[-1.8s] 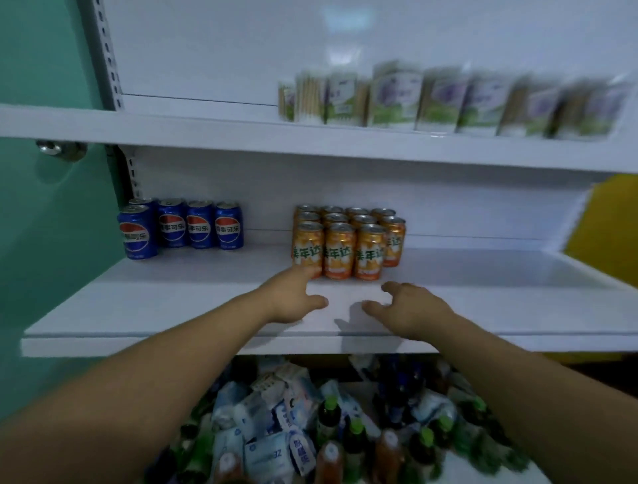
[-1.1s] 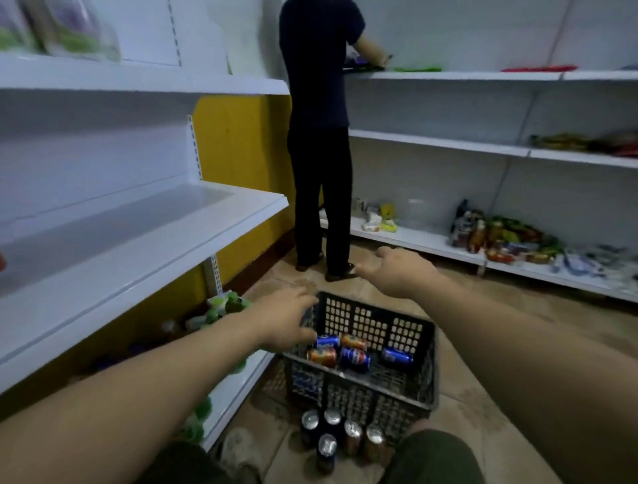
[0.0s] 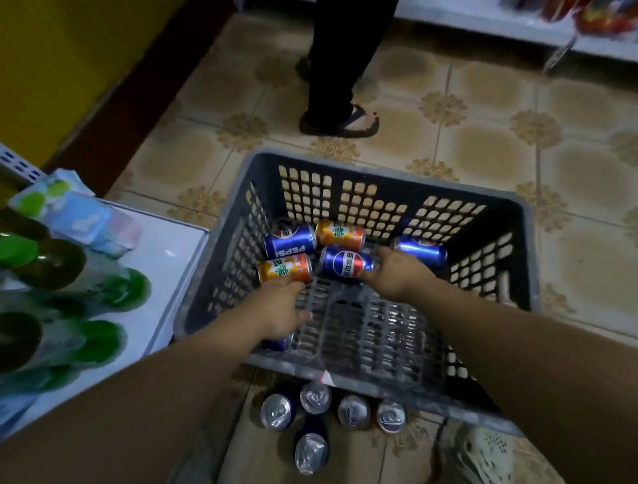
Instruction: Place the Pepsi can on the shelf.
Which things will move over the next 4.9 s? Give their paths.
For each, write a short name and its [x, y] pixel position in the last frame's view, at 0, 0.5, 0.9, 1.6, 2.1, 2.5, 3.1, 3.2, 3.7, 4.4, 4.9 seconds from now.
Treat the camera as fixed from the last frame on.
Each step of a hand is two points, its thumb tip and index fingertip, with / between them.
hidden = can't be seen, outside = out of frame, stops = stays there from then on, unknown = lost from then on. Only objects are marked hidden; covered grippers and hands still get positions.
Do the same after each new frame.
blue Pepsi can: [346, 262] [339, 267] [327, 258] hidden hidden hidden hidden hidden hidden hidden hidden
left hand: [315, 311]/[305, 283] [317, 300]/[307, 274] [320, 317]/[302, 244] unknown
right hand: [358, 270]/[374, 255] [343, 288]/[357, 255] [323, 268]/[340, 199] unknown

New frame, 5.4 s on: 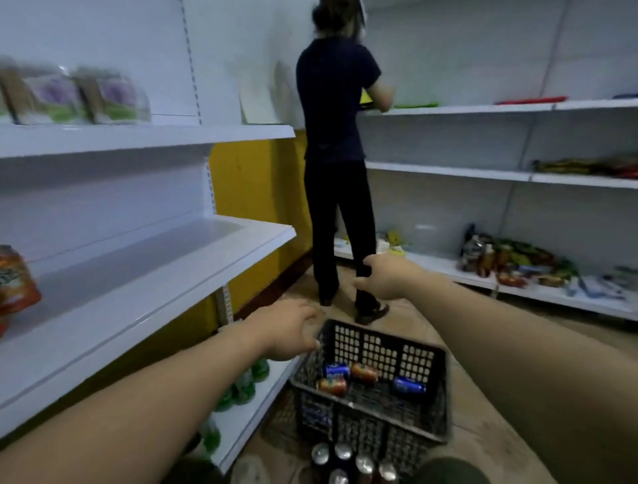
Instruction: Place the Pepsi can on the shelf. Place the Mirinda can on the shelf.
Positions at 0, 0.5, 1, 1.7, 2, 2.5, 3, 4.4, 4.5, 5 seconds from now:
orange Mirinda can: [332, 385] [332, 385] [332, 385] [332, 386] [339, 380] [332, 309] [211, 271] [33, 284] [31, 281] [28, 273]
left hand: [326, 338]/[322, 304] [361, 380]/[359, 361] [343, 372]/[339, 365] [329, 394]/[323, 386] [336, 374]/[323, 369] [334, 310]/[325, 296] [217, 271]/[203, 242] [35, 290]/[0, 256] [35, 286]/[2, 253] [41, 284]/[4, 245]
right hand: [350, 278]/[363, 263] [408, 339]/[421, 332] [378, 357]/[385, 353] [337, 399]/[343, 382] [340, 390]/[349, 384] [326, 335]/[340, 320] [216, 305]/[229, 279] [101, 322]/[113, 307] stops

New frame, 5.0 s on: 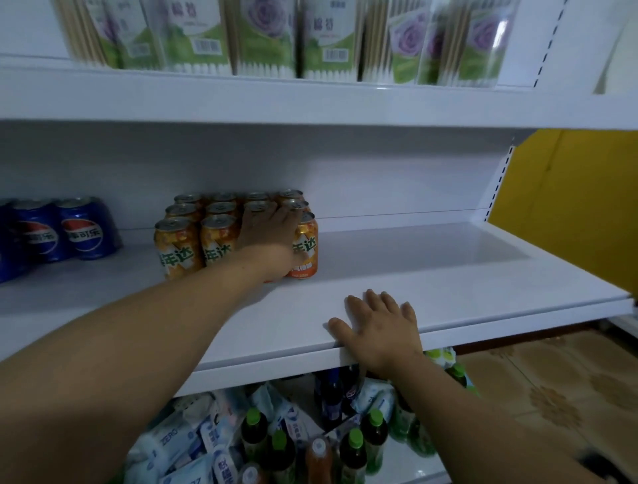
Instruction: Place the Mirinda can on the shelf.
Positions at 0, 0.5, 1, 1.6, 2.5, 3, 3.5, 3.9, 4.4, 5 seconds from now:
orange Mirinda can: outside outside outside outside outside outside outside [461, 356] [179, 320] [149, 299]
left hand: [308, 251]/[300, 205] [486, 399]/[478, 329] outside outside outside outside outside [469, 357]/[467, 288] [200, 317]/[196, 254] [168, 311]/[152, 250]
right hand: [331, 318]/[346, 299] [579, 376]/[611, 348] outside outside outside outside outside [423, 398]/[451, 349] [233, 361]/[275, 305] [230, 334]/[258, 315]

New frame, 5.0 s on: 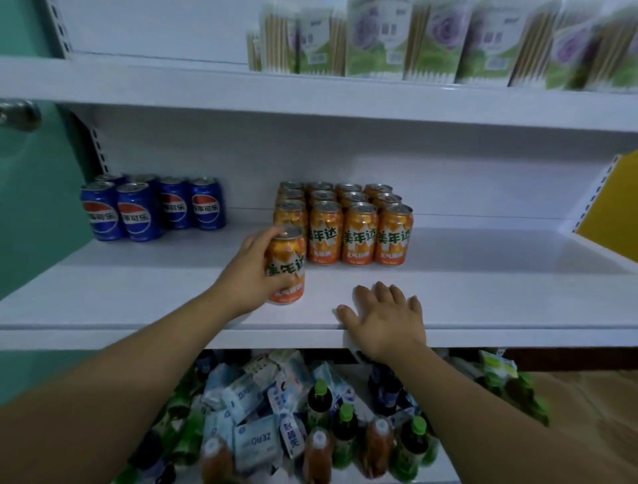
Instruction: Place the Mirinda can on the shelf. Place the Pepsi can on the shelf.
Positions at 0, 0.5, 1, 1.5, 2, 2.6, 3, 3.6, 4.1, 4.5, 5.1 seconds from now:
orange Mirinda can: [285, 263] [288, 250] [287, 249] [290, 248] [288, 240] stops
left hand: [294, 276]/[283, 225] [298, 262]/[281, 210] [296, 261]/[277, 211] [304, 253]/[289, 200] [466, 314]/[454, 249] outside outside outside outside outside outside
right hand: [340, 304]/[356, 293] [342, 304]/[357, 293] [341, 305]/[357, 289] [351, 298]/[369, 288] [574, 350]/[598, 325] outside outside outside outside outside outside

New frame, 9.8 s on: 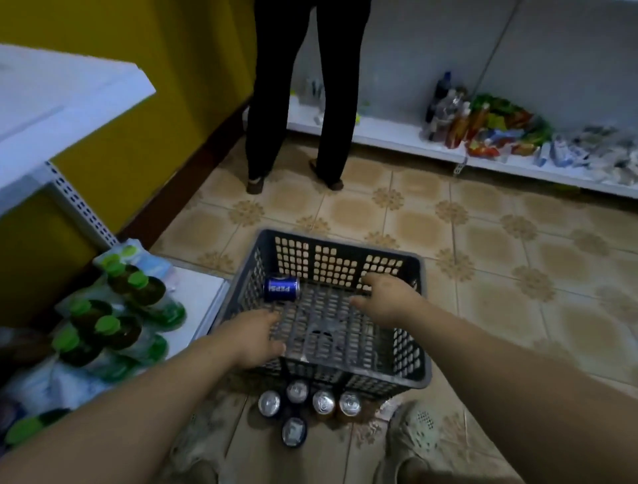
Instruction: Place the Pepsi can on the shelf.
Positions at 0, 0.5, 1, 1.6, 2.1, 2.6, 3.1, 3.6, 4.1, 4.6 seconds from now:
blue Pepsi can: hidden [268, 342] [274, 342] [279, 259] hidden hidden hidden hidden hidden hidden
left hand: [291, 345]/[286, 316] [264, 337]/[269, 324] [263, 347]/[265, 330] [275, 263]/[267, 227] unknown
right hand: [347, 295]/[362, 276] [290, 331]/[297, 323] [276, 342]/[283, 337] [307, 269]/[284, 270] unknown

